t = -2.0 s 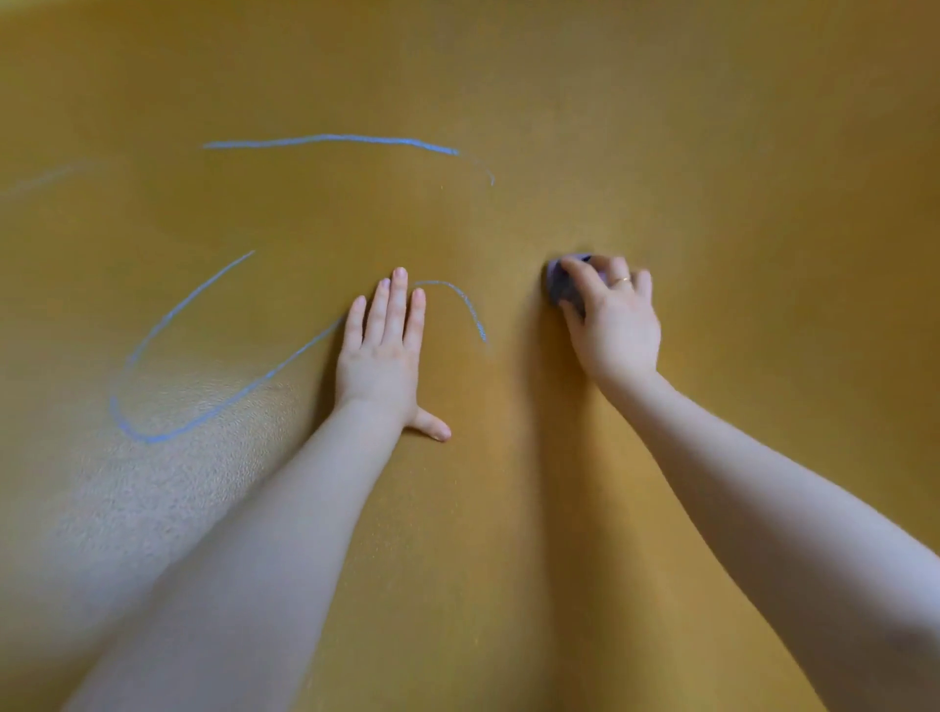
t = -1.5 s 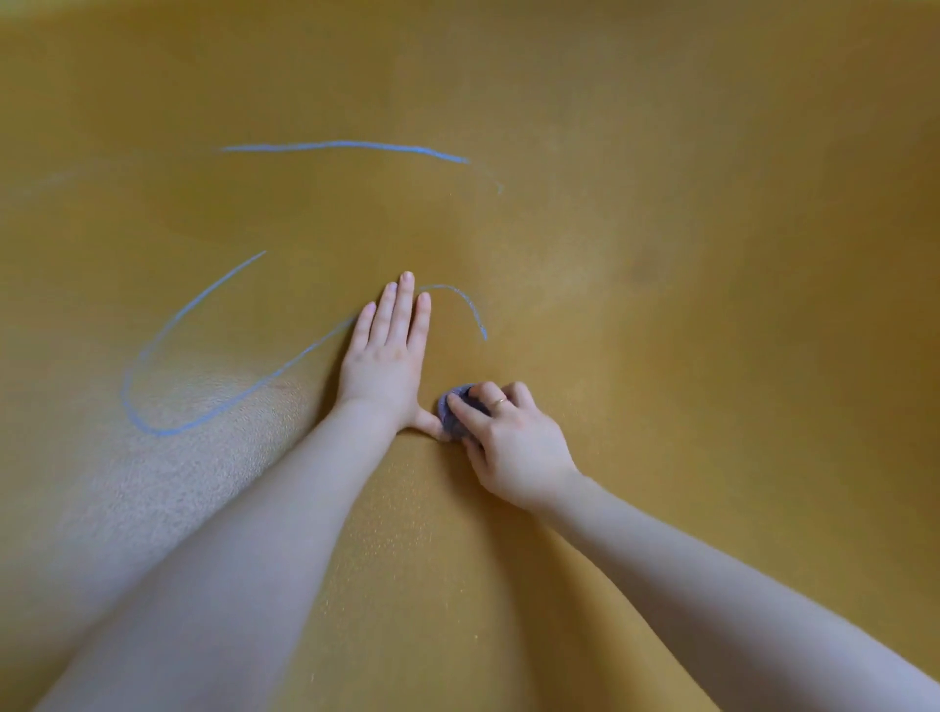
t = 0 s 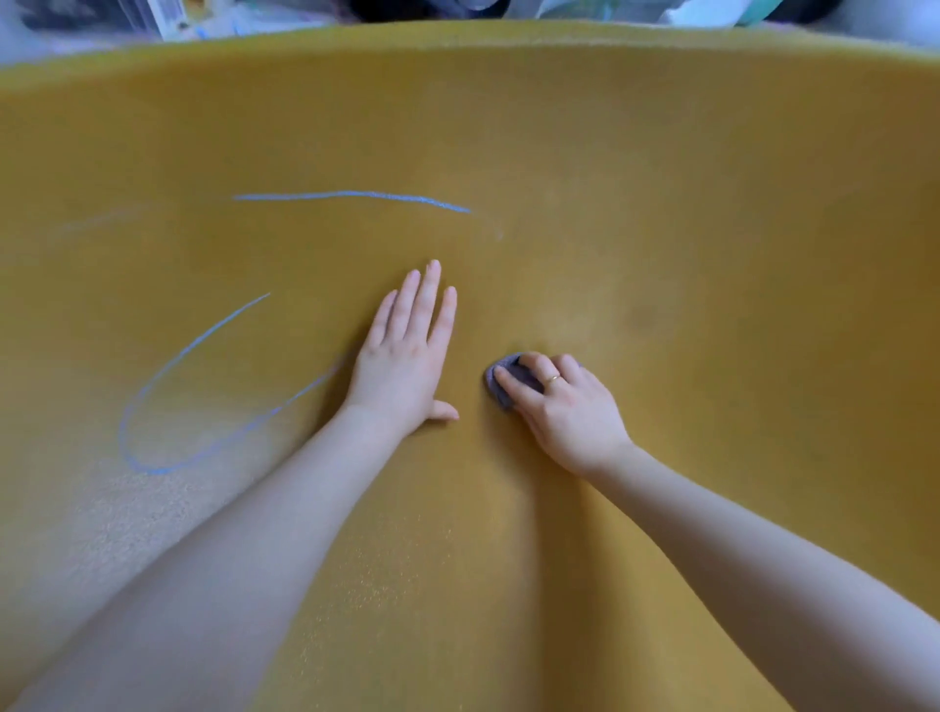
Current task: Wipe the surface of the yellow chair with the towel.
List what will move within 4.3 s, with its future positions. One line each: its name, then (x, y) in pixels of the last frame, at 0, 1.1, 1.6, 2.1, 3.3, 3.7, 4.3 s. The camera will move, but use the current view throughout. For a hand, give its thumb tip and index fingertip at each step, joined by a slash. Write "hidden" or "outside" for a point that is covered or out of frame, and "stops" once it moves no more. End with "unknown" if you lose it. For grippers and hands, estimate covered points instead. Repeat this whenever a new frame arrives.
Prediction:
small purple-gray towel: (510, 380) (626, 109) (496, 257) (541, 90) (448, 280) (441, 109) (438, 69)
left hand: (458, 412)/(446, 276) (435, 305)/(453, 144) (418, 333)/(420, 163) (416, 299)/(392, 124) (371, 276)/(365, 110) (358, 300)/(334, 125) (356, 305)/(331, 133)
right hand: (528, 393)/(504, 370) (630, 125)/(623, 84) (507, 268)/(480, 243) (540, 113)/(532, 71) (463, 287)/(438, 271) (445, 122)/(433, 92) (445, 70)/(435, 31)

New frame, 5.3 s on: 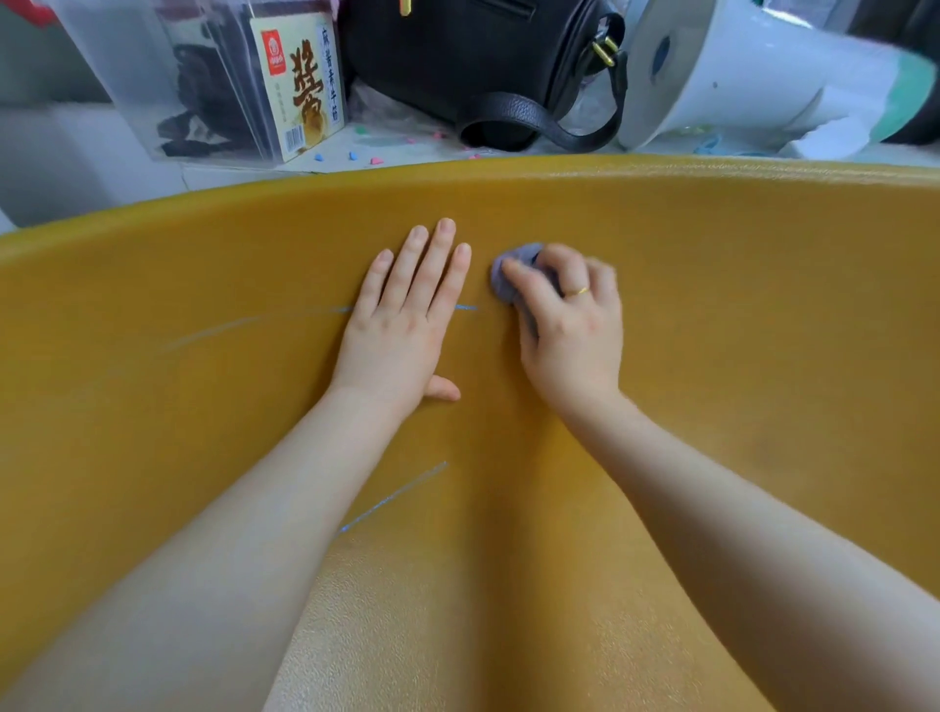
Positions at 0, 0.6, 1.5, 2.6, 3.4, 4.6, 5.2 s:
small purple-gray towel: (520, 276) (484, 215) (454, 394) (409, 350) (358, 322) (354, 520) (364, 481)
left hand: (457, 385)/(461, 234) (382, 406)/(342, 241) (384, 400)/(355, 250) (319, 426)/(258, 262) (308, 431)/(228, 265) (328, 578)/(257, 429) (180, 696)/(109, 494)
right hand: (535, 287)/(516, 261) (487, 232)/(476, 205) (457, 405)/(433, 383) (421, 365)/(406, 348) (374, 331)/(357, 312) (359, 526)/(345, 508) (368, 492)/(367, 459)

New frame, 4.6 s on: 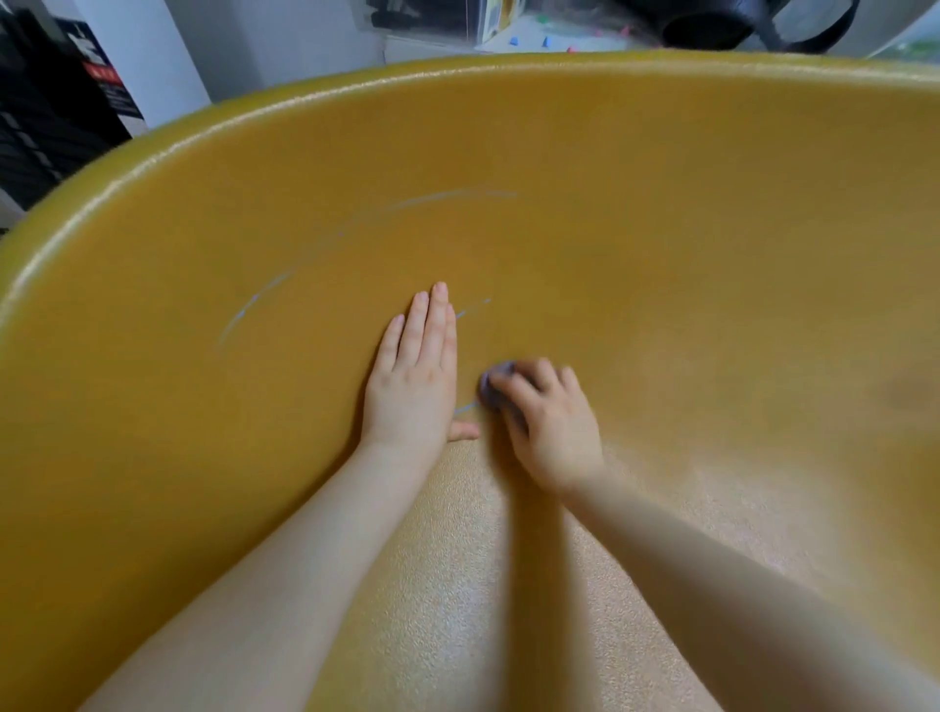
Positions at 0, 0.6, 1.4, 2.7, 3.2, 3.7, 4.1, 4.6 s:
small purple-gray towel: (501, 388) (510, 358) (488, 380) (387, 397) (255, 400) (107, 287) (357, 405) (340, 299)
left hand: (478, 427)/(441, 293) (384, 478)/(349, 316) (388, 448)/(370, 329) (50, 378)/outside (49, 401)/outside (57, 407)/outside (50, 393)/outside (122, 239)/(107, 99)
right hand: (506, 392)/(492, 377) (515, 367)/(514, 340) (495, 395)/(498, 367) (387, 405)/(384, 381) (248, 392)/(262, 335) (73, 236)/(107, 172) (358, 370)/(354, 357) (341, 311)/(343, 263)

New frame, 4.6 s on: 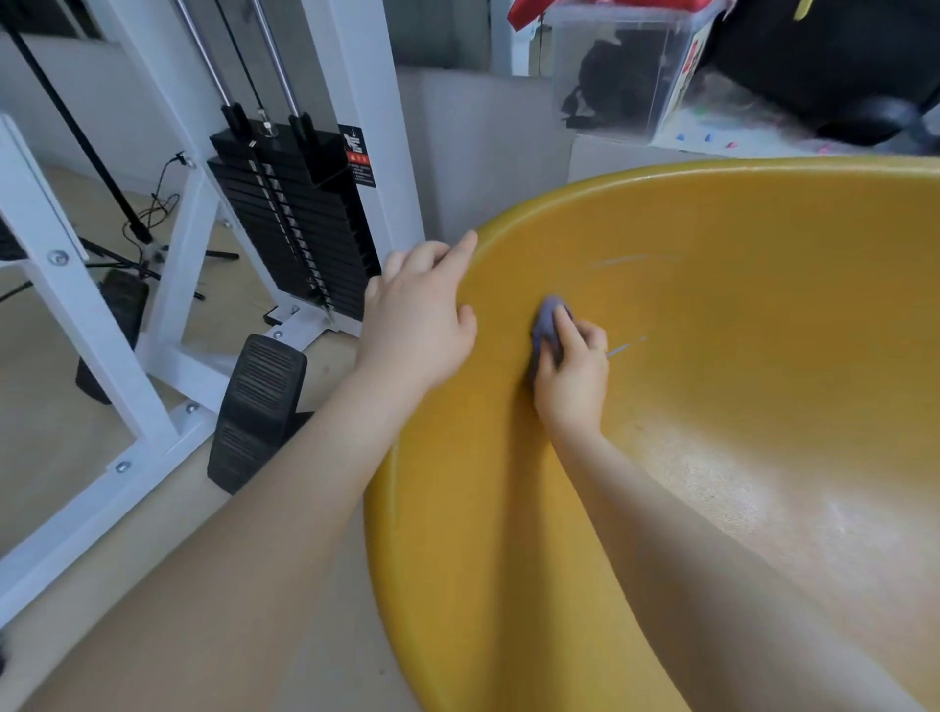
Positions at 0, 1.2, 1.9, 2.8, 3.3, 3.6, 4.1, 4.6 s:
small purple-gray towel: (546, 332) (534, 274) (601, 197) (534, 305) (660, 201) (600, 388) (664, 273) (618, 474)
left hand: (464, 293)/(468, 213) (482, 278)/(487, 204) (497, 258)/(517, 176) (508, 269)/(522, 179) (511, 329)/(544, 217) (510, 340)/(543, 220) (553, 425)/(559, 305) (567, 427)/(583, 316)
right hand: (548, 341)/(550, 306) (536, 282)/(548, 241) (593, 200)/(598, 183) (528, 317)/(523, 303) (672, 214)/(667, 189) (616, 404)/(596, 387) (677, 294)/(661, 272) (632, 487)/(612, 475)

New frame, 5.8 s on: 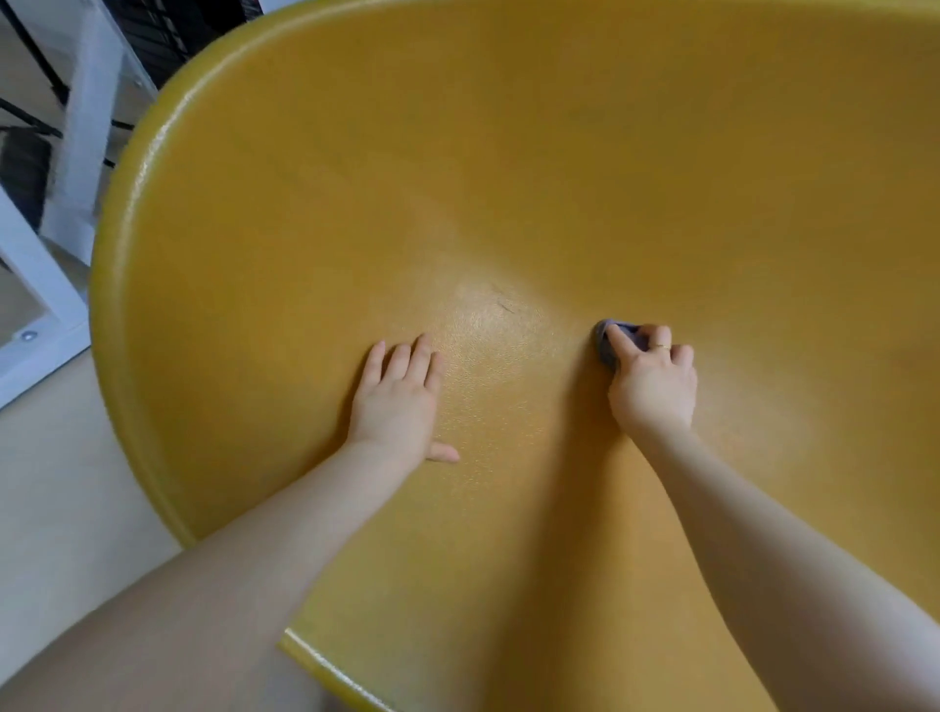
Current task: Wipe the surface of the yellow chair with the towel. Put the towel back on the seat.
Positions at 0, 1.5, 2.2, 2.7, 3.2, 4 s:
small purple-gray towel: (618, 342) (444, 329) (500, 415) (542, 542) hidden hidden
left hand: (465, 444)/(440, 335) (187, 291)/(219, 237) (409, 418)/(430, 354) (438, 473)/(457, 410) unknown
right hand: (639, 366)/(617, 322) (458, 356)/(442, 303) (518, 436)/(490, 393) (569, 576)/(525, 519) unknown

